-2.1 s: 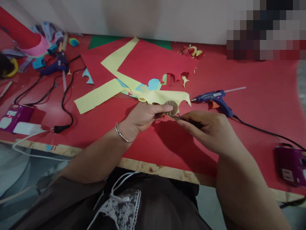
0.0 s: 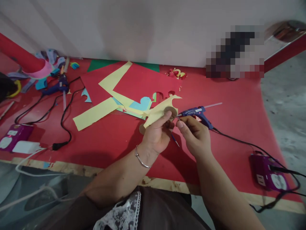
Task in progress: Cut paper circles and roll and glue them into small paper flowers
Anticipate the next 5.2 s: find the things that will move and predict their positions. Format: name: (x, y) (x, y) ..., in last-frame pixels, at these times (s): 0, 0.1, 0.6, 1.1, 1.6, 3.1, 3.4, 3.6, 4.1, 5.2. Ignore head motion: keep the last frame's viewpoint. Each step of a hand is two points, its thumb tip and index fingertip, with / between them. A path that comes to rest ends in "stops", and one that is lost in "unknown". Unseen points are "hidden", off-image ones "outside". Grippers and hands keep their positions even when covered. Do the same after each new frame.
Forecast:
brown cardboard disc: (170, 113) (173, 113) (174, 116) (172, 116) (169, 117) (168, 119) stops
left hand: (173, 110)/(168, 112) (175, 111)/(170, 113) (177, 115)/(170, 113) (178, 115)/(173, 113) (172, 115)/(172, 116) (171, 117)/(170, 117) (171, 118)/(167, 117) (171, 118)/(171, 119) stops
right hand: (177, 121)/(177, 130) (178, 120)/(176, 129) (179, 121)/(178, 130) (179, 122)/(178, 131) (177, 123)/(178, 133) (177, 123)/(179, 136) (177, 124)/(178, 135) (176, 123)/(178, 135) (176, 123)/(180, 136) (178, 123)/(180, 138)

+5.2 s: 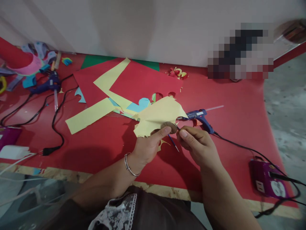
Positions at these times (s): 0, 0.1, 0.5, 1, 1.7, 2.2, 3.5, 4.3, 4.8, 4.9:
yellow paper sheet with round cutouts: (160, 115) (160, 115) (160, 116) (160, 112) (157, 107) hidden (174, 115) (183, 107) (162, 111) (162, 109)
brown cardboard disc: (169, 127) (169, 127) (169, 128) (168, 128) (169, 129) hidden (166, 128) (162, 124) stops
left hand: (172, 126)/(172, 125) (172, 126)/(171, 126) (172, 126)/(172, 126) (172, 127)/(166, 130) (172, 128)/(166, 124) unknown

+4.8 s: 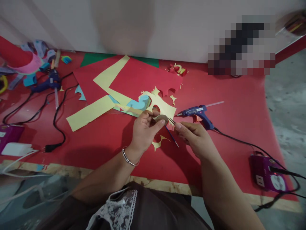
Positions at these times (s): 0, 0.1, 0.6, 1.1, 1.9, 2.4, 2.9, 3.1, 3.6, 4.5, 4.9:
small scissors: (175, 123) (175, 123) (174, 125) (173, 125) (173, 125) (174, 125) (175, 125) (174, 125) (173, 127) (170, 131) (170, 131)
yellow paper sheet with round cutouts: (162, 107) (162, 105) (164, 108) (164, 106) (170, 106) (168, 105) (173, 105) (173, 105) (170, 109) (168, 111) (168, 112)
brown cardboard disc: (162, 119) (161, 120) (160, 119) (159, 119) (165, 125) (166, 125) (166, 123) (166, 123) (165, 125) (162, 130) (161, 130)
left hand: (167, 120)/(158, 117) (167, 121)/(159, 117) (166, 120)/(157, 116) (165, 120)/(156, 115) (171, 127)/(162, 121) (171, 127)/(162, 121) (171, 126)/(161, 120) (170, 128)/(161, 118) (170, 129)/(160, 116) (171, 136)/(160, 121) (167, 136)/(162, 120)
right hand: (175, 124)/(177, 137) (174, 124)/(178, 137) (174, 125)/(176, 139) (172, 125)/(175, 139) (173, 124)/(175, 138) (173, 124)/(177, 138) (175, 124)/(180, 138) (174, 125)/(182, 138) (173, 127)/(184, 139) (171, 130)/(177, 141) (171, 131)/(178, 142)

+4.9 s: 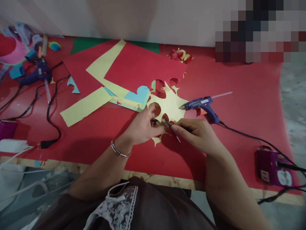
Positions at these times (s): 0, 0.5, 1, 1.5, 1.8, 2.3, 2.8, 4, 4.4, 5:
small scissors: (171, 126) (171, 126) (170, 127) (170, 127) (171, 127) (170, 128) (169, 128) (185, 122) (181, 124) (180, 119)
brown cardboard disc: (162, 125) (161, 125) (160, 125) (160, 125) (160, 126) (160, 127) (159, 128) (165, 128) (167, 125) (169, 121)
left hand: (167, 131)/(163, 114) (166, 130)/(163, 115) (166, 131)/(165, 118) (166, 131)/(165, 118) (166, 131)/(167, 118) (165, 132)/(164, 122) (164, 133)/(158, 124) (169, 136)/(166, 108) unknown
right hand: (172, 126)/(179, 137) (172, 126)/(180, 137) (171, 127)/(181, 137) (171, 127)/(181, 137) (171, 127)/(181, 138) (171, 128)/(181, 138) (169, 129)/(178, 138) (173, 128)/(178, 130) (171, 129)/(175, 131) (175, 122)/(178, 128)

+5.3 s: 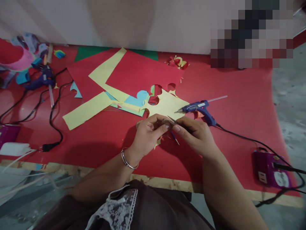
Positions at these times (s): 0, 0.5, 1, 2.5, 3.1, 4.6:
small scissors: (175, 123) (176, 123) (176, 123) (175, 125) (178, 124) (173, 130)
brown cardboard disc: (167, 124) (167, 124) (168, 124) (167, 125) (168, 126) (157, 123)
left hand: (174, 125)/(170, 123) (176, 126)/(171, 124) (177, 128)/(171, 126) (176, 129)/(170, 131) (175, 129)/(169, 131) (163, 123)/(146, 131)
right hand: (173, 126)/(177, 133) (173, 126)/(179, 134) (174, 125)/(180, 135) (174, 127)/(181, 137) (175, 127)/(181, 135) (168, 132)/(182, 138)

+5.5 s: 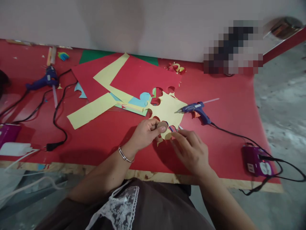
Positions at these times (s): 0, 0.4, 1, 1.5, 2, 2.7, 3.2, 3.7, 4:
brown cardboard disc: (163, 126) (158, 130) (159, 134) (159, 134) (159, 134) (159, 134) (159, 134) (159, 134) hidden
yellow paper circle: (166, 134) (165, 135) (167, 139) stops
red paper circle: hidden hidden (144, 129) (144, 129) (148, 127) (166, 126) stops
left hand: (169, 128)/(161, 132) (160, 128)/(154, 134) (142, 126)/(141, 117) (140, 135)/(143, 130) (147, 128)/(146, 121) (169, 125)/(164, 123) (167, 123)/(165, 119) (168, 126)/(168, 122) (172, 130)/(169, 123)
right hand: (175, 138)/(172, 135) (173, 138)/(167, 138) (173, 143)/(169, 143) (175, 145)/(172, 144) (176, 146)/(173, 145) (172, 131)/(169, 128) (172, 132)/(168, 128) (171, 129)/(170, 130) (171, 128)/(173, 129)

